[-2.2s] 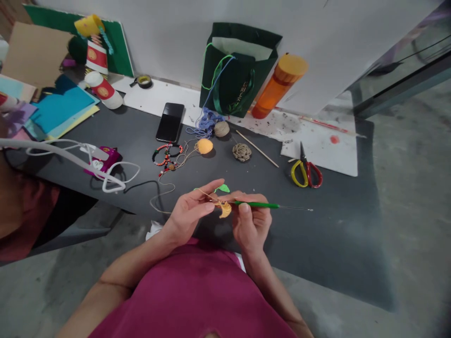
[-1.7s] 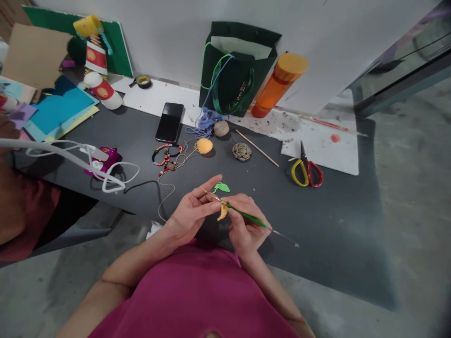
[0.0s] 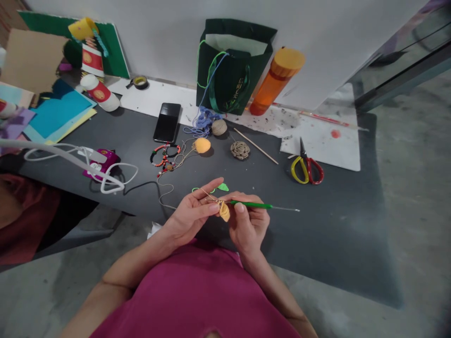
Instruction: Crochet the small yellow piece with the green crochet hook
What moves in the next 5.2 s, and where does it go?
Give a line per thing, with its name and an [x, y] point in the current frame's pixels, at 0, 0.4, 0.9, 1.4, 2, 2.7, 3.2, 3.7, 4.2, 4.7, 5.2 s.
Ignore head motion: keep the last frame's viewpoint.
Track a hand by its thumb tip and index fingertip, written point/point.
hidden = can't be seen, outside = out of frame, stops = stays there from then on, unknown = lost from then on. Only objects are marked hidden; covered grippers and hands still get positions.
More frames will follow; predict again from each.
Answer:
green crochet hook: [252, 205] [263, 199] [250, 202] [244, 217] [264, 200] [240, 221] [247, 206] [254, 196] [253, 195] [257, 192] [251, 192]
small yellow crochet piece: [224, 212] [220, 214] [225, 210] [222, 206] [221, 214] [218, 201] [226, 208] [229, 207] [228, 207] [224, 205] [224, 206]
left hand: [221, 206]/[221, 181] [219, 205]/[221, 183] [224, 211]/[225, 188] [222, 205]/[218, 177] [219, 207]/[221, 180] [222, 204]/[214, 173] [225, 208]/[219, 175] [225, 212]/[221, 176] [222, 205]/[221, 176] [218, 203]/[218, 181] [223, 204]/[219, 175]
right hand: [236, 203]/[232, 200] [250, 199]/[242, 198] [238, 203]/[233, 201] [223, 207]/[225, 203] [250, 200]/[245, 199] [222, 206]/[222, 204] [232, 205]/[228, 202] [241, 197]/[235, 197] [240, 197]/[235, 198] [244, 194]/[238, 195] [237, 194]/[232, 193]

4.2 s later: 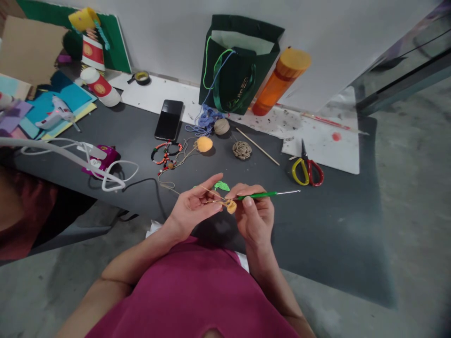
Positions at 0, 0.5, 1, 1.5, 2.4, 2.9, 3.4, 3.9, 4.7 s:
green crochet hook: [258, 195] [261, 193] [255, 193] [237, 189] [230, 190] [231, 194] [231, 198] [232, 196] [236, 196]
small yellow crochet piece: [231, 207] [228, 205] [226, 206] [218, 200] [211, 198] [208, 195] [208, 196] [211, 198] [215, 205]
left hand: [225, 205]/[224, 176] [221, 203]/[222, 180] [226, 204]/[222, 174] [215, 193]/[211, 166] [206, 189]/[206, 167] [200, 186]/[200, 162] [208, 199]/[201, 167] [209, 198]/[205, 169] [215, 202]/[210, 170]
right hand: [245, 197]/[239, 198] [248, 195]/[241, 195] [241, 194]/[235, 193] [216, 202]/[223, 186] [211, 195]/[208, 194] [209, 193]/[212, 189] [207, 193]/[213, 190] [210, 194]/[217, 193] [219, 197]/[217, 197]

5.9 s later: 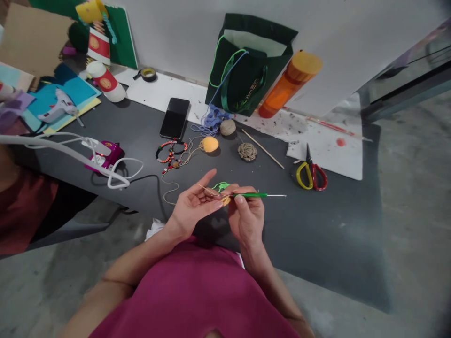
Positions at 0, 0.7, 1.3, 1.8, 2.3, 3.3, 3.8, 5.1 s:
green crochet hook: [249, 195] [260, 194] [265, 199] [265, 208] [252, 218] [261, 195] [252, 198] [265, 197]
small yellow crochet piece: [226, 201] [223, 204] [221, 203] [220, 201] [221, 196] [220, 204] [222, 208] [222, 210]
left hand: [223, 203]/[217, 172] [221, 204]/[217, 175] [218, 200]/[214, 175] [218, 200]/[211, 172] [215, 198]/[211, 174] [219, 202]/[221, 181] [223, 204]/[225, 182] [220, 207]/[227, 184]
right hand: [235, 196]/[233, 195] [243, 196]/[239, 196] [243, 199]/[240, 198] [238, 204]/[234, 202] [227, 204]/[222, 199] [246, 195]/[241, 192] [237, 197]/[235, 196] [253, 197]/[245, 197]

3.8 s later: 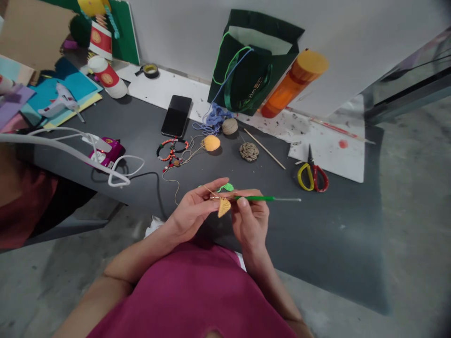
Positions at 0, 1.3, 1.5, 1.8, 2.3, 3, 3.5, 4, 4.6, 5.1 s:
green crochet hook: [254, 198] [267, 197] [255, 203] [250, 218] [266, 204] [256, 203] [259, 205] [258, 195] [253, 200] [261, 194]
left hand: [224, 204]/[227, 181] [221, 206]/[229, 183] [229, 212]/[232, 184] [226, 201]/[222, 174] [225, 201]/[223, 173] [229, 205]/[227, 181] [225, 201]/[221, 176] [227, 205]/[227, 181] [230, 203]/[226, 176] [228, 205]/[224, 175]
right hand: [239, 197]/[237, 196] [255, 197]/[247, 197] [242, 202]/[236, 200] [227, 206]/[225, 202] [247, 202]/[244, 199] [238, 200]/[233, 198] [239, 202]/[237, 198] [246, 194]/[239, 196] [237, 199]/[234, 198] [247, 194]/[242, 195]

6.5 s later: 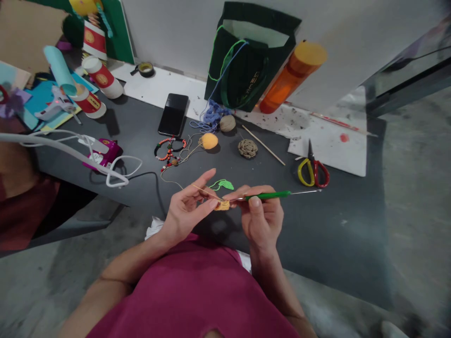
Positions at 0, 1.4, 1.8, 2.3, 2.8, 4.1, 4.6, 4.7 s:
green crochet hook: [269, 195] [271, 209] [274, 209] [275, 212] [276, 207] [265, 225] [261, 238] [257, 241]
small yellow crochet piece: [223, 206] [224, 207] [223, 207] [223, 204] [224, 206] [224, 202] [227, 196] [227, 194]
left hand: [219, 200]/[216, 171] [225, 204]/[220, 172] [223, 202]/[219, 172] [222, 199]/[221, 175] [221, 199]/[220, 174] [219, 197]/[212, 171] [213, 201]/[213, 181] [217, 199]/[206, 169]
right hand: [251, 196]/[246, 196] [245, 206]/[241, 203] [251, 205]/[244, 203] [248, 206]/[244, 203] [253, 206]/[249, 204] [235, 211]/[231, 206] [231, 215]/[229, 210] [230, 214]/[225, 212]

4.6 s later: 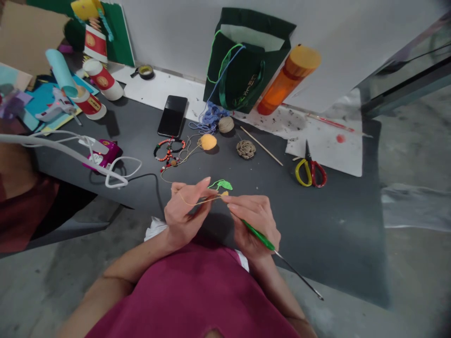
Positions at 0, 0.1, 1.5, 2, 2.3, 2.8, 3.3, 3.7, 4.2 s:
green crochet hook: [258, 236] [254, 238] [263, 194] [255, 205] [240, 222] [255, 205] [268, 201] [255, 205] [249, 214]
small yellow crochet piece: [225, 195] [226, 193] [226, 212] [223, 209] [220, 204] [226, 209] [220, 214] [227, 209] [220, 208]
left hand: [212, 201]/[211, 180] [215, 198]/[205, 169] [219, 209]/[230, 184] [223, 202]/[226, 180] [223, 202]/[219, 171] [224, 204]/[221, 170] [219, 207]/[223, 176] [224, 210]/[227, 181] [223, 202]/[221, 177]
right hand: [229, 214]/[227, 209] [228, 213]/[223, 211] [251, 197]/[243, 196] [236, 205]/[232, 201] [221, 208]/[221, 203] [238, 202]/[234, 199] [256, 200]/[248, 200] [239, 203]/[234, 201] [229, 205]/[227, 202]

